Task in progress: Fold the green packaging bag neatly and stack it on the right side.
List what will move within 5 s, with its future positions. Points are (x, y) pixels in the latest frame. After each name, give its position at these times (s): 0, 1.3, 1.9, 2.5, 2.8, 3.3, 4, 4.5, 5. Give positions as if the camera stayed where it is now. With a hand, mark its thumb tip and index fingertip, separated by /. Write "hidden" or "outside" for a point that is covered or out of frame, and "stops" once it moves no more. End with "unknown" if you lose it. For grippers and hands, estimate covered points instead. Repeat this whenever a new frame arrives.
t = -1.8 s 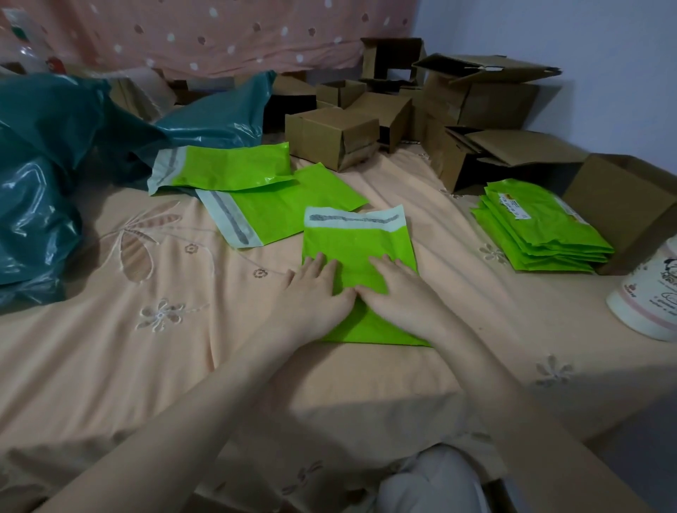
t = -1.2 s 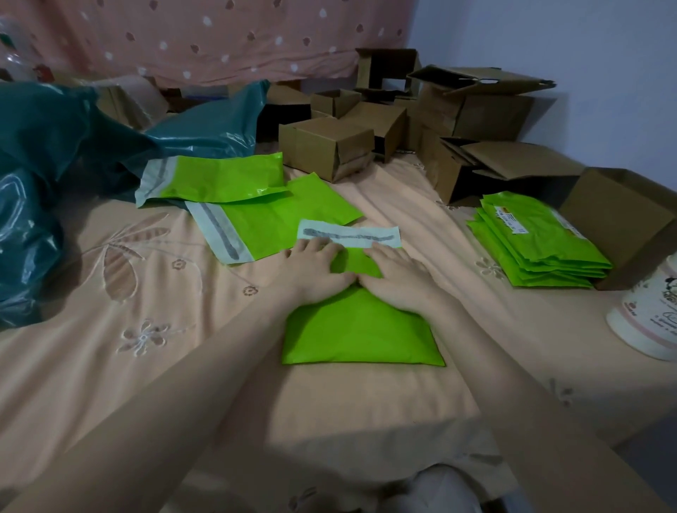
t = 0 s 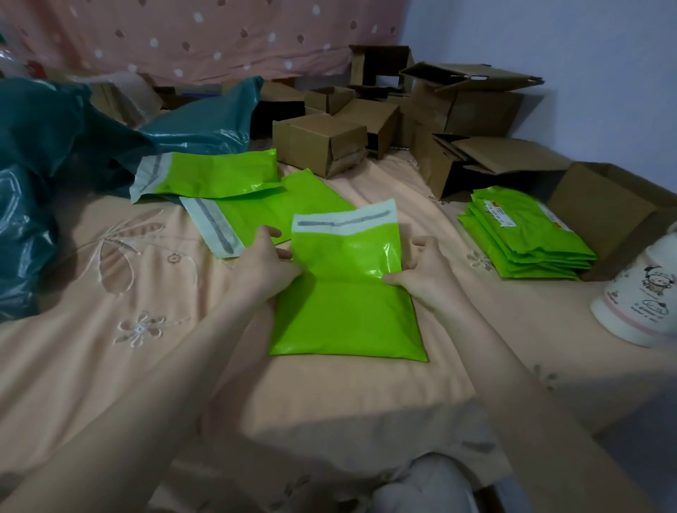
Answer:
green plastic mailer bag: (347, 280) (340, 265) (343, 269) (349, 265) stops
left hand: (302, 264)/(281, 234) (309, 231)/(310, 234) (305, 247)/(293, 214) (298, 236)/(291, 227) (299, 242)/(306, 238) (302, 248)/(302, 237) (300, 262)/(295, 249) (315, 316)/(305, 293) (314, 318)/(304, 297)
right hand: (380, 279)/(409, 243) (403, 228)/(397, 235) (383, 223)/(377, 236) (393, 250)/(400, 227) (395, 246)/(406, 238) (395, 253)/(402, 249) (393, 268)/(406, 240) (331, 305)/(327, 281) (326, 310)/(325, 291)

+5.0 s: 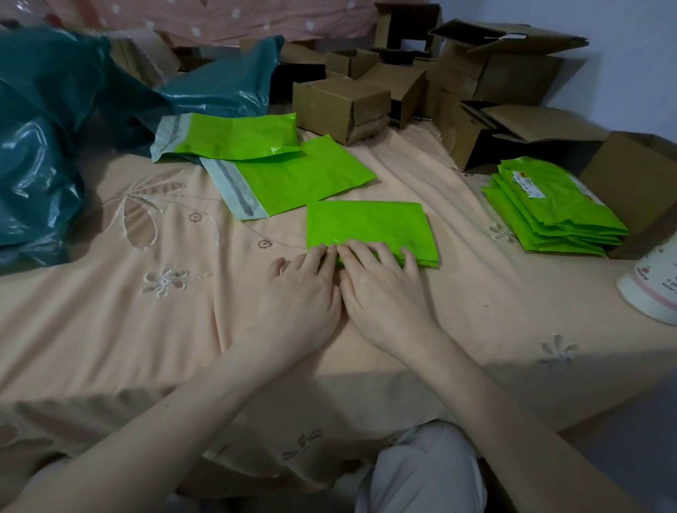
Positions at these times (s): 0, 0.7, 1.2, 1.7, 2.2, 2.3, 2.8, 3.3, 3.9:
green plastic mailer bag: (370, 231) (369, 233) (368, 234) (373, 234) (365, 236) (365, 237) (365, 239) (382, 253) (450, 199)
left hand: (334, 280)/(323, 261) (340, 281)/(327, 259) (343, 278)/(332, 249) (318, 214)/(317, 212) (365, 224)/(362, 201) (365, 223)/(361, 201) (360, 218)/(352, 194) (330, 212)/(307, 201) (423, 206)/(416, 181)
right hand: (346, 272)/(344, 255) (385, 275)/(395, 254) (402, 279)/(417, 249) (435, 233)/(428, 222) (369, 225)/(372, 207) (368, 222)/(370, 209) (372, 219)/(371, 203) (395, 249)/(411, 238) (480, 200)/(505, 181)

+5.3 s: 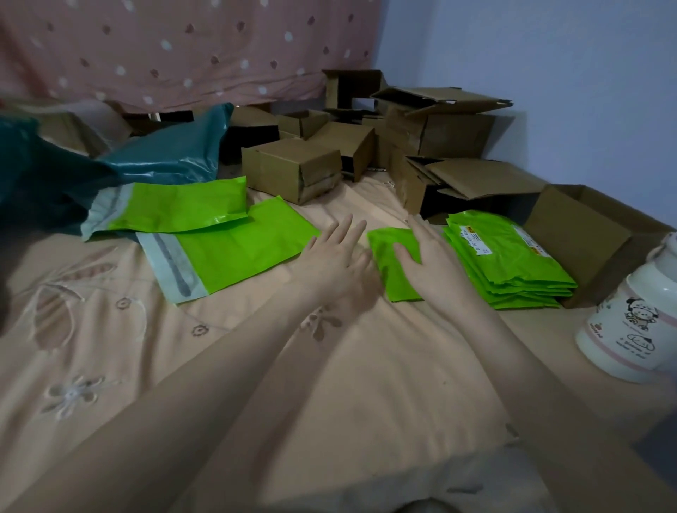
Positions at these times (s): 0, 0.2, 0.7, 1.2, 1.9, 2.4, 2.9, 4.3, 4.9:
green plastic mailer bag: (169, 206) (169, 206) (169, 206) (161, 205) (153, 204) (207, 191) (282, 212) (292, 247) (303, 322)
left hand: (366, 246)/(361, 214) (328, 230)/(323, 195) (167, 223)/(156, 188) (102, 235)/(111, 205) (129, 190)/(138, 177) (162, 207)/(91, 112) (206, 212)/(213, 231) (152, 178)/(235, 195) (248, 298)/(233, 266)
right hand: (394, 243)/(406, 213) (359, 230)/(369, 194) (235, 233)/(235, 190) (180, 235)/(175, 204) (167, 218)/(160, 181) (256, 187)/(259, 201) (331, 208)/(353, 233) (331, 251)/(329, 240) (335, 304)/(360, 282)

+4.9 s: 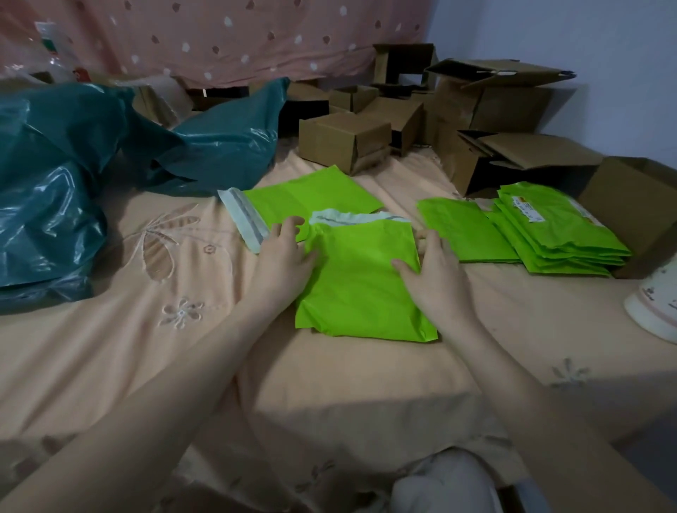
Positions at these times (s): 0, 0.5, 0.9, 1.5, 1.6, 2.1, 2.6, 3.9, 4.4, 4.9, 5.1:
green plastic mailer bag: (362, 275) (358, 275) (360, 274) (362, 280) (363, 280) (362, 282) (363, 277) (364, 259) (361, 250) (360, 257) (358, 276)
left hand: (316, 250)/(303, 222) (356, 289)/(349, 261) (349, 299)/(336, 292) (358, 230)/(356, 204) (355, 239)/(355, 216) (354, 240)/(340, 212) (340, 213)/(327, 198) (320, 251)/(313, 225) (306, 236)/(311, 235) (292, 219)/(309, 226) (310, 230)/(320, 236)
right hand: (393, 260)/(416, 242) (356, 290)/(364, 260) (355, 292)/(371, 263) (363, 237)/(367, 209) (360, 243)/(364, 220) (361, 244)/(375, 220) (381, 212)/(379, 209) (398, 259)/(406, 238) (411, 249)/(410, 246) (424, 224)/(416, 231) (417, 220)/(402, 240)

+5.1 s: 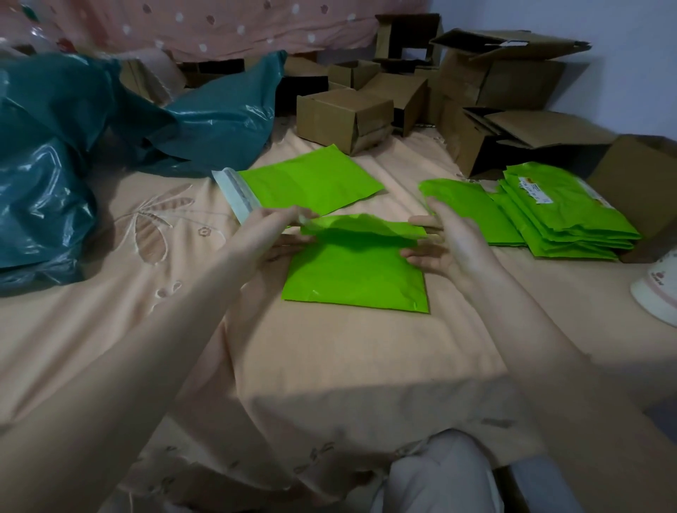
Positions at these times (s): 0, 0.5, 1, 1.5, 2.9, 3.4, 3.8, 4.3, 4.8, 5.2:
green plastic mailer bag: (358, 259) (357, 254) (362, 273) (361, 254) stops
left hand: (309, 212)/(319, 217) (323, 239)/(318, 208) (320, 250)/(326, 239) (320, 236)/(328, 233) (294, 267)/(305, 256) (304, 300)/(304, 283) (315, 297)/(313, 279) (340, 289)/(330, 272) (361, 289)/(350, 275) (356, 289)/(347, 273)
right hand: (420, 201)/(404, 222) (399, 263)/(410, 226) (393, 265)/(427, 224) (401, 252)/(429, 225) (341, 275)/(334, 256) (316, 297)/(317, 276) (327, 292)/(335, 275) (348, 296)/(358, 278) (367, 296)/(376, 274) (403, 294)/(417, 271)

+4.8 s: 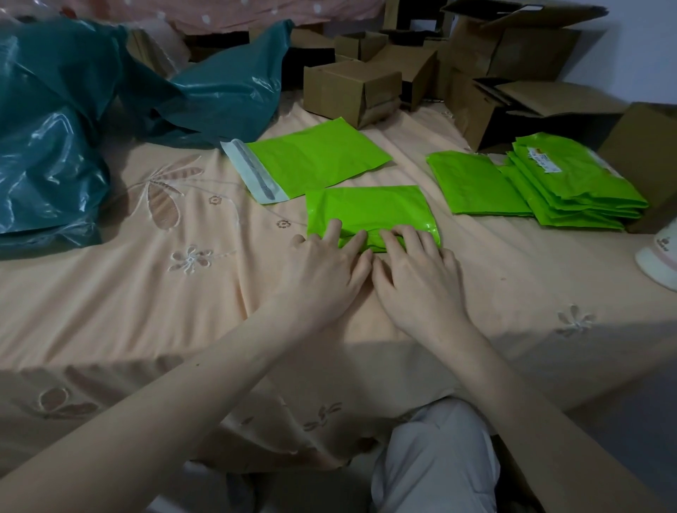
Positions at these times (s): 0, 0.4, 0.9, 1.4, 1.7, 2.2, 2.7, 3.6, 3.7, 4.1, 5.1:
green plastic mailer bag: (370, 217) (367, 219) (377, 230) (382, 244) (415, 202) (472, 171) (467, 183) (482, 180) stops
green plastic mailer bag: (305, 159) (305, 159) (305, 159) (305, 159) (305, 159) (305, 159) (305, 159) (305, 159) (305, 159) (306, 155) (330, 184)
left hand: (370, 253)/(358, 241) (365, 252)/(356, 239) (360, 260)/(350, 229) (359, 254)/(350, 223) (393, 205)/(369, 171) (457, 168)/(446, 151) (457, 182)/(449, 156) (383, 166)/(376, 126) (351, 174)/(343, 134) (302, 191)/(293, 160) (291, 129)/(297, 137)
right hand: (376, 259)/(384, 240) (411, 258)/(424, 239) (427, 209)/(427, 209) (385, 237)/(406, 193) (424, 196)/(458, 167) (488, 170)/(503, 149) (470, 180)/(477, 160) (413, 157)/(416, 126) (381, 164)/(381, 134) (327, 186)/(318, 155) (329, 161)/(317, 152)

